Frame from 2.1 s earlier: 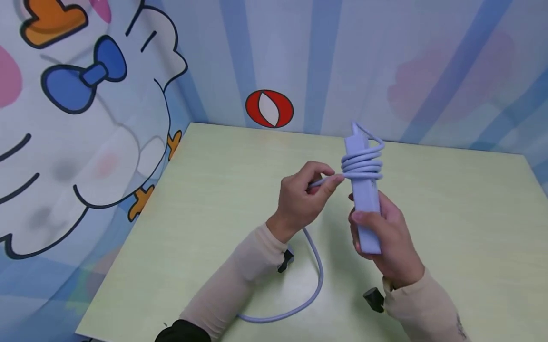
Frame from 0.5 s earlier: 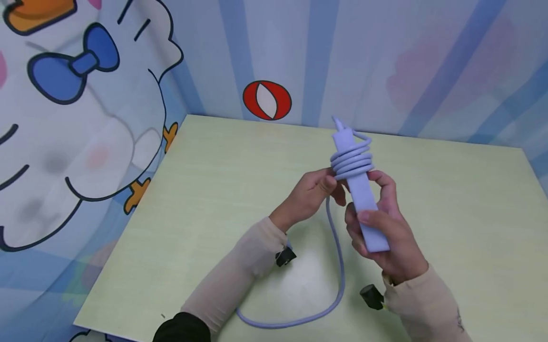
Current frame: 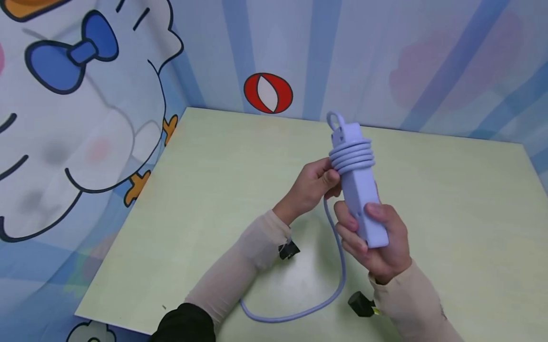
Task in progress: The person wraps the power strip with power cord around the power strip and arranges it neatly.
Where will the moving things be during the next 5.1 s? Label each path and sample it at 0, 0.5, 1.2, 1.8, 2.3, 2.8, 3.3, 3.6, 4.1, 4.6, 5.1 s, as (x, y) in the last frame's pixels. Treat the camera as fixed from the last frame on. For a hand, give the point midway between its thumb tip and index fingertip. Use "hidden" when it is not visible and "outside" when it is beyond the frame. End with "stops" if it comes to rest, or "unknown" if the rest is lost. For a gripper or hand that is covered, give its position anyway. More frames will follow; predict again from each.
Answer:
lavender power strip with cord: (359, 184) (358, 177) (346, 174) (344, 181) (344, 167) (331, 174) (333, 179) (335, 184) (340, 189) (341, 192) (343, 194)
left hand: (331, 180) (336, 160) (331, 150) (333, 152) (335, 143) (332, 151) (337, 157) (336, 161) (337, 162) (328, 163) (337, 166)
right hand: (345, 195) (346, 187) (339, 184) (336, 190) (337, 178) (324, 190) (321, 199) (318, 209) (323, 221) (325, 222) (328, 223)

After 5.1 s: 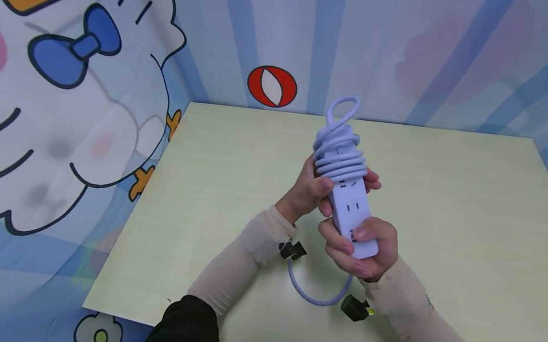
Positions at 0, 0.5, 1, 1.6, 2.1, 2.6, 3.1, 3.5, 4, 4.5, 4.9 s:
lavender power strip with cord: (348, 190) (342, 174) (340, 178) (343, 188) (346, 192) (345, 192) (344, 188) (342, 185) (344, 189) (344, 192) (347, 197)
left hand: (341, 162) (340, 151) (341, 153) (337, 159) (342, 159) (344, 155) (342, 155) (338, 156) (342, 161) (340, 158) (337, 165)
right hand: (332, 219) (333, 192) (330, 207) (325, 229) (334, 234) (332, 232) (325, 214) (344, 173) (342, 178) (342, 175) (346, 175)

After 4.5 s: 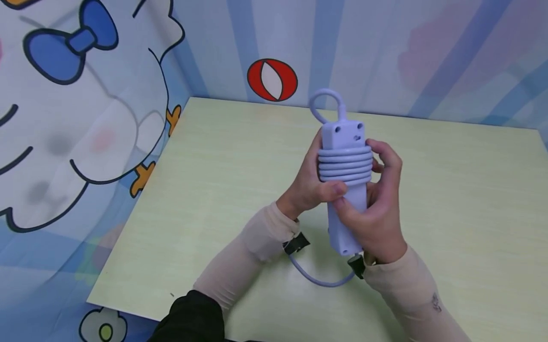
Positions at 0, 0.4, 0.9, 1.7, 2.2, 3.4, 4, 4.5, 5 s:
lavender power strip with cord: (346, 187) (349, 192) (349, 191) (355, 182) (356, 190) (354, 188) (361, 181) (360, 187) (365, 188)
left hand: (341, 152) (339, 159) (335, 161) (344, 172) (343, 169) (341, 159) (356, 169) (355, 166) (360, 166)
right hand: (344, 170) (348, 170) (347, 164) (348, 174) (348, 177) (349, 172) (358, 177) (352, 179) (355, 181)

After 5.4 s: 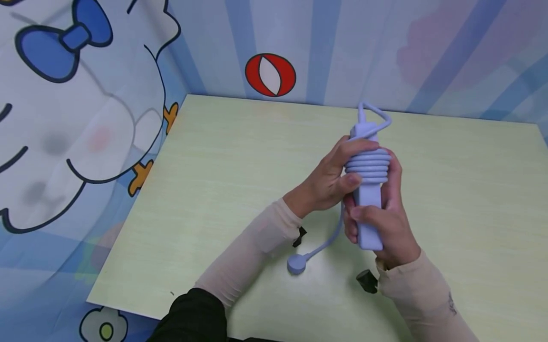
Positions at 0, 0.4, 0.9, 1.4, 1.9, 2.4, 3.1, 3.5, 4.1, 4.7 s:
lavender power strip with cord: (367, 185) (368, 185) (365, 179) (361, 178) (362, 182) (359, 183) (361, 186) (366, 185) (353, 175) (355, 178)
left hand: (359, 162) (357, 159) (355, 153) (368, 168) (368, 169) (363, 168) (357, 164) (357, 163) (354, 158) (356, 167)
right hand: (354, 177) (355, 179) (354, 172) (355, 169) (351, 171) (347, 171) (348, 173) (347, 182) (343, 164) (350, 165)

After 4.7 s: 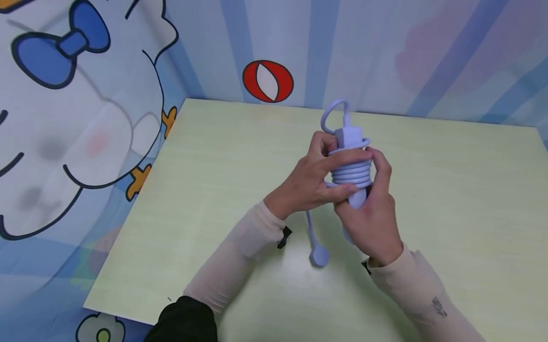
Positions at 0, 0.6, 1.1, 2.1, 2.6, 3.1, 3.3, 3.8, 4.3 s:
lavender power strip with cord: (353, 183) (354, 188) (359, 185) (376, 183) (370, 179) (364, 168) (366, 166) (367, 173) (368, 175)
left hand: (353, 172) (349, 169) (355, 164) (354, 159) (354, 157) (350, 160) (356, 164) (355, 158) (351, 153)
right hand: (347, 170) (345, 175) (352, 174) (356, 179) (363, 166) (362, 162) (360, 161) (358, 157) (364, 156)

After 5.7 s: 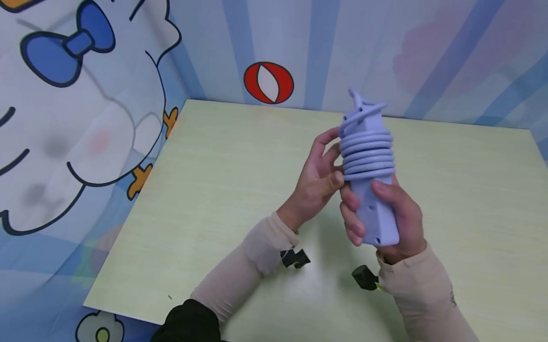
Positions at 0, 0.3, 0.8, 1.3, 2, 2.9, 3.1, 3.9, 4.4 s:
lavender power strip with cord: (370, 176) (361, 173) (357, 162) (360, 160) (368, 171) (369, 176) (366, 176) (353, 165) (361, 164)
left hand: (336, 151) (333, 148) (336, 145) (337, 149) (337, 151) (346, 153) (345, 155) (346, 156) (349, 169)
right hand: (351, 169) (342, 169) (358, 159) (356, 160) (357, 161) (347, 184) (343, 188) (348, 173) (356, 165)

